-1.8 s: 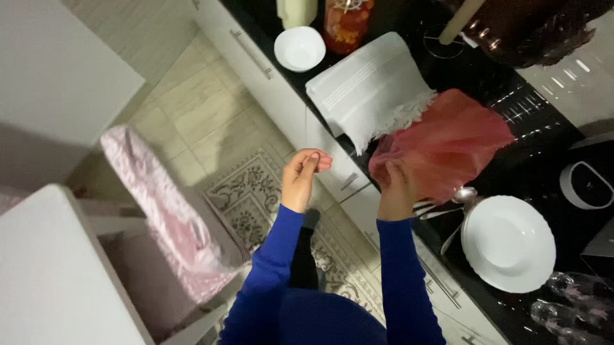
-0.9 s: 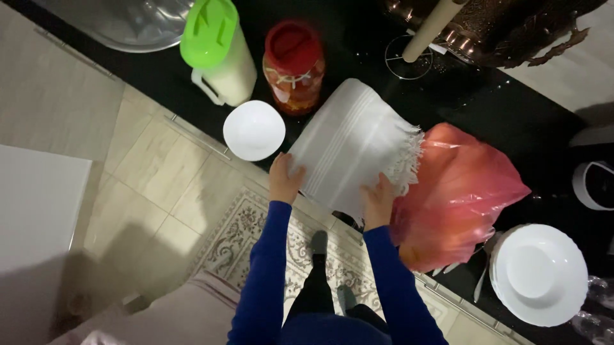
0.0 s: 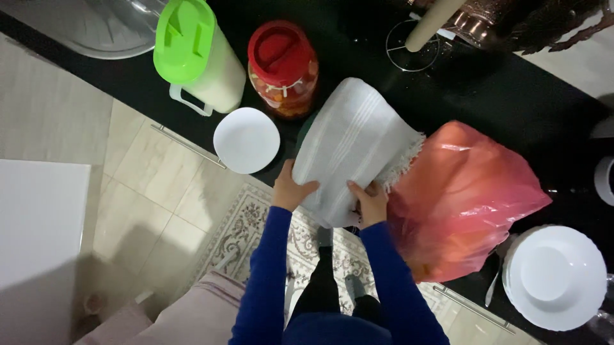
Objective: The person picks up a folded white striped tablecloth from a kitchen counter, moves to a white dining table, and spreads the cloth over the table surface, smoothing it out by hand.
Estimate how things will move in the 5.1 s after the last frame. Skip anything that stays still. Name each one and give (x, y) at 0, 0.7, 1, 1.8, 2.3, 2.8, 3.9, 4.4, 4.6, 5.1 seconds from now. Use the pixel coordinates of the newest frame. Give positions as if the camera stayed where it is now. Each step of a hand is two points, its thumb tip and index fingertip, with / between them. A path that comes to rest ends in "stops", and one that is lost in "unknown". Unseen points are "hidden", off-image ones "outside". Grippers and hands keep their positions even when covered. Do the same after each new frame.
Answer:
white striped fringed tablecloth: (353, 151) (350, 170) (352, 210) outside outside outside outside outside outside outside
left hand: (321, 182)/(298, 163) (318, 215)/(299, 189) (323, 257)/(301, 230) outside outside outside outside outside outside outside
right hand: (342, 175)/(369, 176) (347, 208)/(365, 190) (355, 252)/(372, 221) outside outside outside outside outside outside outside

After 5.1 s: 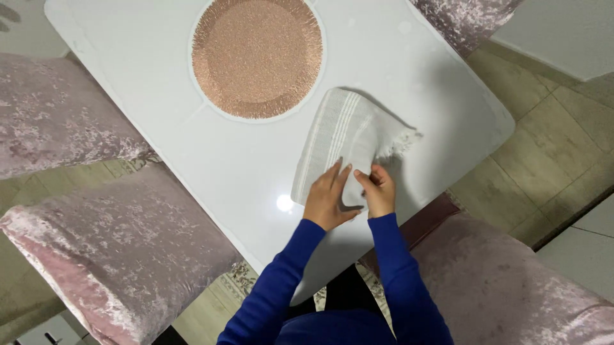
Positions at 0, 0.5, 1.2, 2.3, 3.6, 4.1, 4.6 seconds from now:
white striped fringed tablecloth: (347, 144) (338, 149) (326, 146) (297, 129) (340, 152) (340, 153) (333, 148)
left hand: (358, 212)/(351, 165) (280, 157)/(285, 139) (297, 160)/(297, 144) (280, 175)/(281, 164) (339, 206)/(344, 193) (344, 190)/(345, 188) (330, 180)/(332, 170)
right hand: (356, 174)/(364, 171) (359, 171)/(387, 156) (366, 166)/(372, 172) (311, 174)/(332, 162) (423, 211)/(447, 208) (382, 205)/(393, 197) (386, 187)/(388, 177)

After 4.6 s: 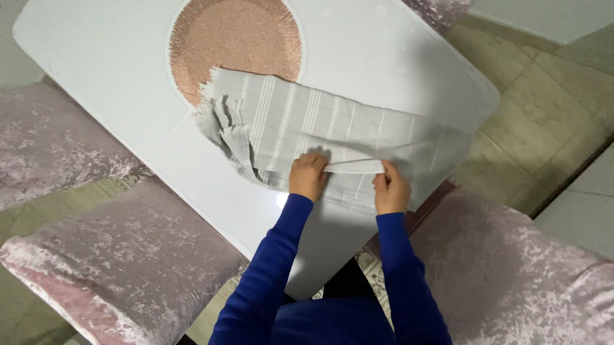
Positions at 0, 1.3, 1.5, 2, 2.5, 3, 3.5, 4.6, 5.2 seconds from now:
white striped fringed tablecloth: (324, 140) (328, 119) (324, 126) (322, 122) (317, 125) (323, 131) (328, 135) stops
left hand: (325, 173)/(326, 163) (314, 146)/(318, 142) (297, 175)/(300, 166) (282, 162)/(281, 160) (296, 165)/(295, 155) (302, 163)/(303, 145) (359, 180)/(363, 158) (274, 182)/(273, 160) (279, 189)/(279, 170)
right hand: (382, 173)/(382, 163) (354, 145)/(352, 137) (332, 166)/(331, 161) (303, 180)/(306, 165) (315, 157)/(314, 148) (367, 160)/(368, 148) (374, 180)/(364, 162) (356, 161)/(394, 159) (296, 173)/(300, 172)

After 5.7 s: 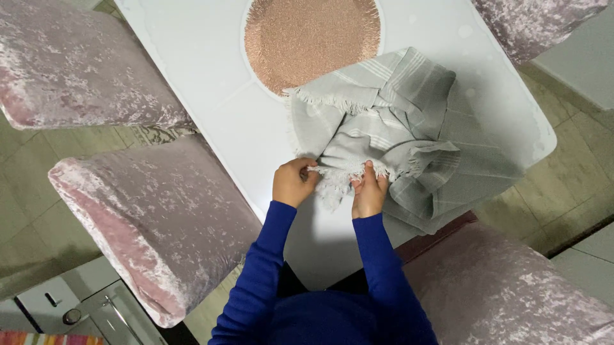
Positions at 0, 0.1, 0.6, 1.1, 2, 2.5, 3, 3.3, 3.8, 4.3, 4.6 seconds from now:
white striped fringed tablecloth: (395, 140) (396, 140) (397, 139) (392, 139) (391, 142) (392, 142) (393, 146) (391, 144) (387, 141) (383, 138) (383, 137)
left hand: (315, 170)/(315, 165) (317, 164)/(314, 165) (321, 167)/(315, 165) (265, 142)/(262, 140) (318, 171)/(316, 176) (327, 186)/(334, 172) (333, 180)/(336, 156) (315, 156)/(313, 151) (283, 134)/(281, 133) (335, 174)/(329, 173) (359, 190)/(347, 171)
right hand: (369, 165)/(370, 171) (366, 163)/(368, 173) (376, 166)/(387, 179) (428, 186)/(454, 174) (328, 190)/(340, 187) (350, 179)/(353, 172) (363, 175)/(359, 172) (379, 180)/(376, 178) (405, 180)/(407, 170) (377, 167)/(386, 148) (363, 181)/(364, 174)

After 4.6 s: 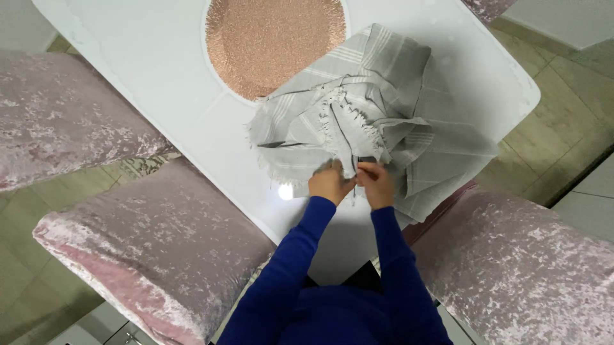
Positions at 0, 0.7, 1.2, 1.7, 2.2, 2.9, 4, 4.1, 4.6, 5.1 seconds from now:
white striped fringed tablecloth: (368, 123) (370, 123) (367, 126) (364, 130) (364, 126) (364, 128) (360, 135) (359, 134) (367, 137) (376, 138)
left hand: (354, 181)/(339, 164) (337, 161)/(334, 163) (307, 161)/(305, 154) (258, 137)/(260, 128) (267, 150)/(258, 132) (300, 174)/(298, 167) (254, 162)/(250, 155) (271, 160)/(263, 144) (343, 167)/(324, 121) (369, 153)/(377, 137)
right hand: (357, 171)/(357, 163) (360, 157)/(361, 157) (383, 142)/(383, 144) (427, 145)/(427, 143) (379, 140)/(387, 126) (338, 174)/(338, 177) (397, 162)/(411, 185) (385, 169)/(403, 189) (364, 197)/(373, 191) (385, 180)/(420, 151)

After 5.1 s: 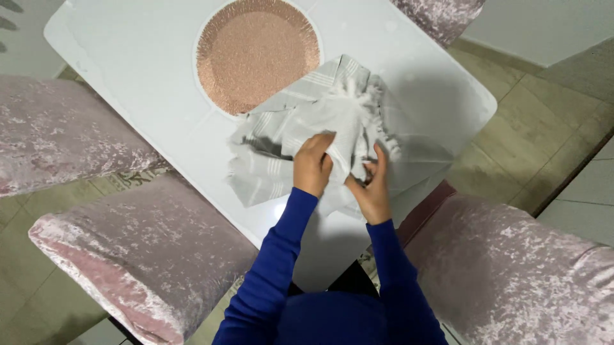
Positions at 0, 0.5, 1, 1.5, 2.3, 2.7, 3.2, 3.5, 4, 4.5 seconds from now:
white striped fringed tablecloth: (338, 136) (343, 143) (344, 144) (357, 144) (364, 145) (366, 143) (366, 134) (357, 133) (336, 133) (308, 124)
left hand: (332, 150)/(337, 135) (365, 166)/(377, 152) (344, 196)/(337, 164) (297, 184)/(306, 172) (340, 180)/(341, 164) (338, 166)/(335, 158) (253, 146)/(249, 134) (273, 155)/(271, 137) (326, 139)/(304, 144) (288, 134)/(288, 136)
right hand: (348, 174)/(379, 148) (361, 167)/(377, 146) (399, 171)/(402, 173) (449, 167)/(449, 150) (445, 175)/(446, 162) (445, 174)/(447, 163) (442, 172)/(443, 164) (425, 175)/(427, 168) (405, 178)/(407, 174) (361, 164)/(362, 162)

